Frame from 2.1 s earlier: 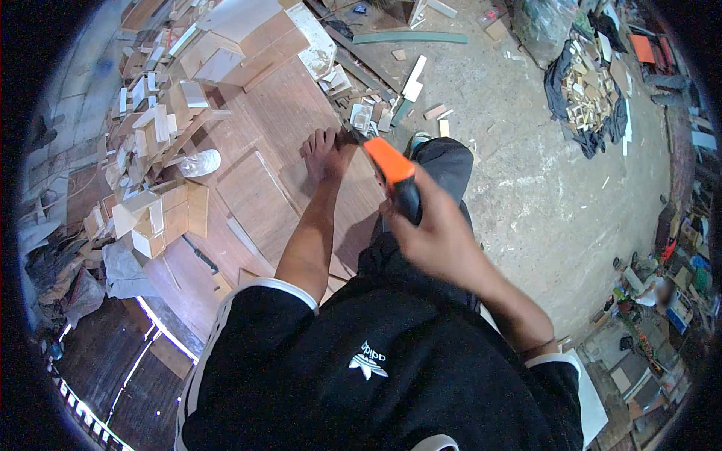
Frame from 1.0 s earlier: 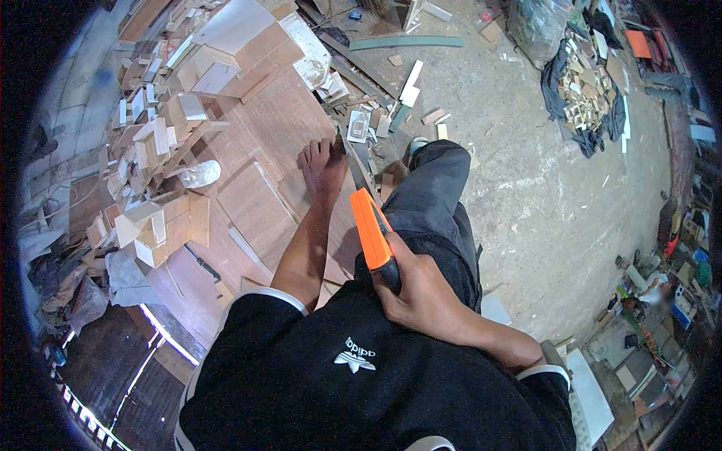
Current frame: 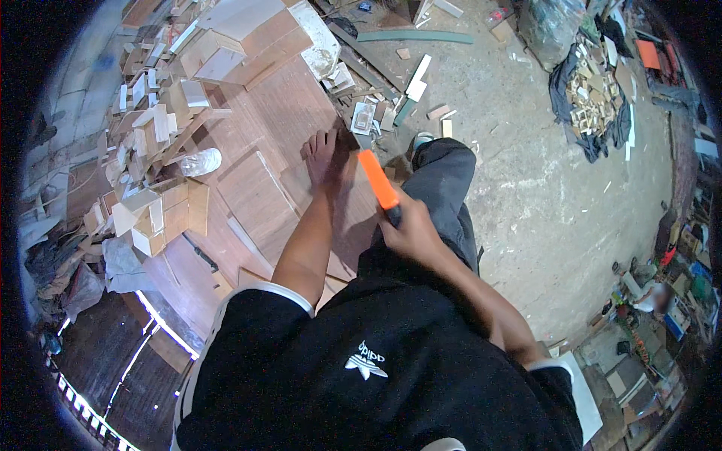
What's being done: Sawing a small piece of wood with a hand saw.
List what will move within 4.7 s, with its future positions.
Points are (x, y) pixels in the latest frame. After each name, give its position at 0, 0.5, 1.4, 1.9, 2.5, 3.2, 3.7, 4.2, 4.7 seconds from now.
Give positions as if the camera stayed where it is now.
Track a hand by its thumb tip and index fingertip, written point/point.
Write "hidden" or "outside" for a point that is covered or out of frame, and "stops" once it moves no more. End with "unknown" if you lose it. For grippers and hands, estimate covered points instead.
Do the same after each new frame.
hand saw with orange and black handle: (371, 167) (357, 169) (336, 136) (366, 161) (347, 163) (356, 174) (360, 112) (353, 148) (346, 162)
right hand: (381, 223)/(378, 206) (367, 225)/(362, 199) (341, 165)/(342, 153) (373, 210)/(373, 193) (362, 212)/(359, 186) (364, 219)/(363, 188) (354, 129)/(358, 127) (358, 185)/(360, 164) (355, 212)/(353, 179)

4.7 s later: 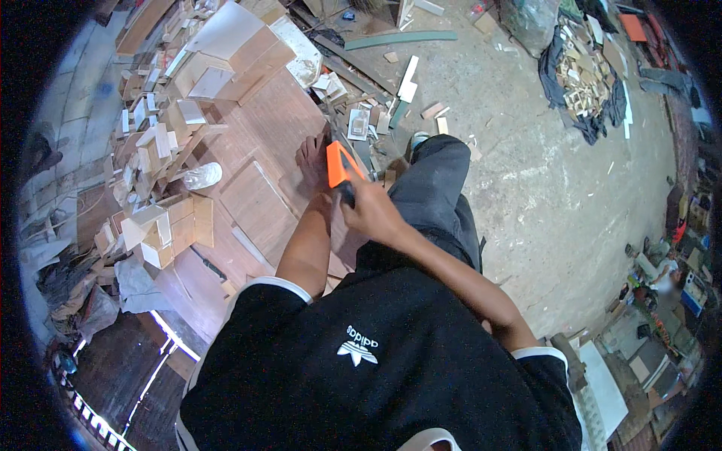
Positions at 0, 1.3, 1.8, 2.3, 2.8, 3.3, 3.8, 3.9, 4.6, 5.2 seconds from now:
hand saw with orange and black handle: (336, 159) (332, 122) (333, 137) (352, 167) (336, 187) (356, 144) (334, 146) (341, 156) (337, 146) (334, 115)
right hand: (348, 206)/(344, 175) (333, 139)/(333, 136) (337, 164)/(339, 152) (364, 225)/(360, 194) (342, 248)/(352, 219) (365, 193)/(365, 165) (347, 184)/(346, 170) (353, 193)/(352, 180) (349, 178)/(348, 166) (329, 137)/(333, 131)

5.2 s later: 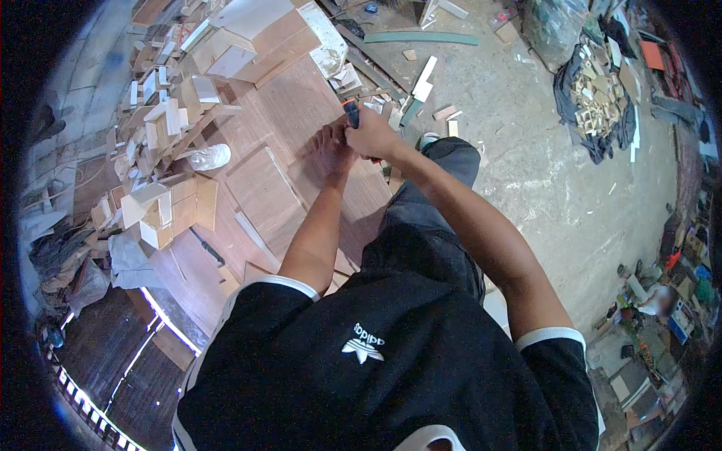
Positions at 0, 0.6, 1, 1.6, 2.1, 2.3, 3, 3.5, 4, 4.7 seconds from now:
hand saw with orange and black handle: (351, 112) (349, 167) (356, 187) (362, 190) (364, 184) (361, 174) (364, 153) (366, 131) (355, 138) (360, 156)
right hand: (344, 134)/(348, 128) (358, 211)/(357, 179) (360, 242)/(360, 200) (372, 241)/(366, 201) (374, 232)/(371, 199) (370, 234)/(369, 201) (370, 202)/(366, 178) (367, 167)/(368, 155) (365, 179)/(365, 164) (370, 201)/(366, 177)

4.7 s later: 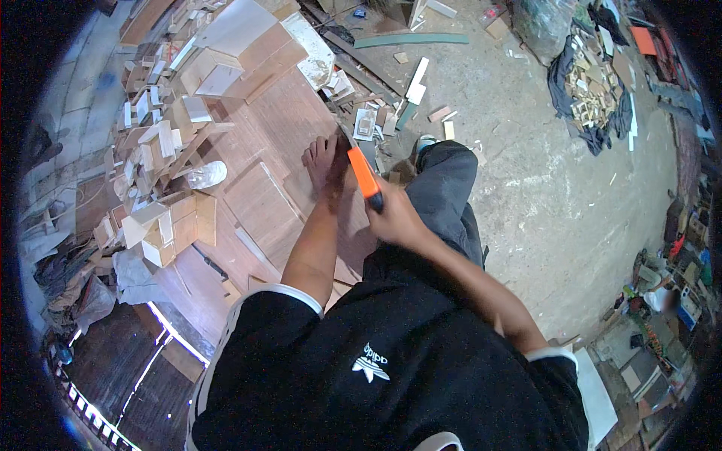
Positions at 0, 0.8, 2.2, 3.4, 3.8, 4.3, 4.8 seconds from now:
hand saw with orange and black handle: (359, 165) (373, 199) (375, 212) (364, 179) (370, 206) (367, 132) (352, 130)
right hand: (371, 209)/(365, 185) (381, 251)/(376, 216) (385, 265)/(376, 224) (375, 233)/(371, 197) (381, 252)/(377, 218) (366, 158)/(374, 146) (348, 146)/(351, 134)

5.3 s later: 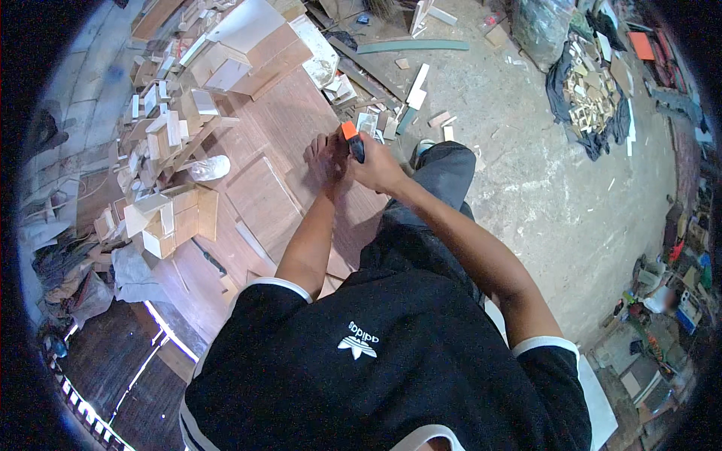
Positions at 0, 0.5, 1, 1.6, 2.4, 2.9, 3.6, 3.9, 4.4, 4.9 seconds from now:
hand saw with orange and black handle: (350, 133) (345, 138) (358, 187) (372, 209) (368, 194) (371, 204) (363, 193) (360, 164) (366, 199) (372, 206)
right hand: (348, 161)/(350, 142) (343, 169)/(348, 150) (364, 238)/(368, 205) (383, 274)/(384, 239) (377, 259)/(380, 228) (379, 252)/(375, 218) (379, 243)/(372, 211) (369, 214)/(367, 186) (378, 243)/(372, 209) (381, 244)/(376, 216)

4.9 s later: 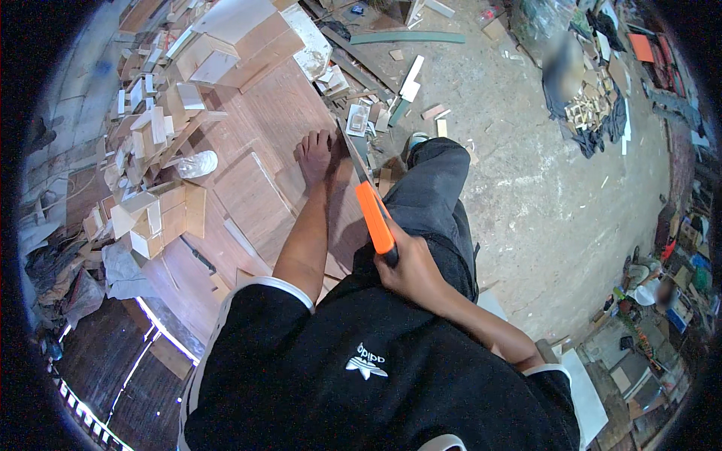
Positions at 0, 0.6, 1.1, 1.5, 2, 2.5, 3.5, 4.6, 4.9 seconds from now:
hand saw with orange and black handle: (369, 203) (372, 126) (355, 129) (349, 165) (362, 185) (356, 194) (360, 157) (359, 183) (366, 199)
right hand: (378, 243)/(373, 213) (367, 146)/(373, 126) (348, 151)/(355, 136) (356, 213)/(360, 181) (368, 248)/(373, 216) (369, 244)/(361, 203) (368, 209)/(367, 189) (370, 227)/(368, 201) (374, 242)/(369, 211)

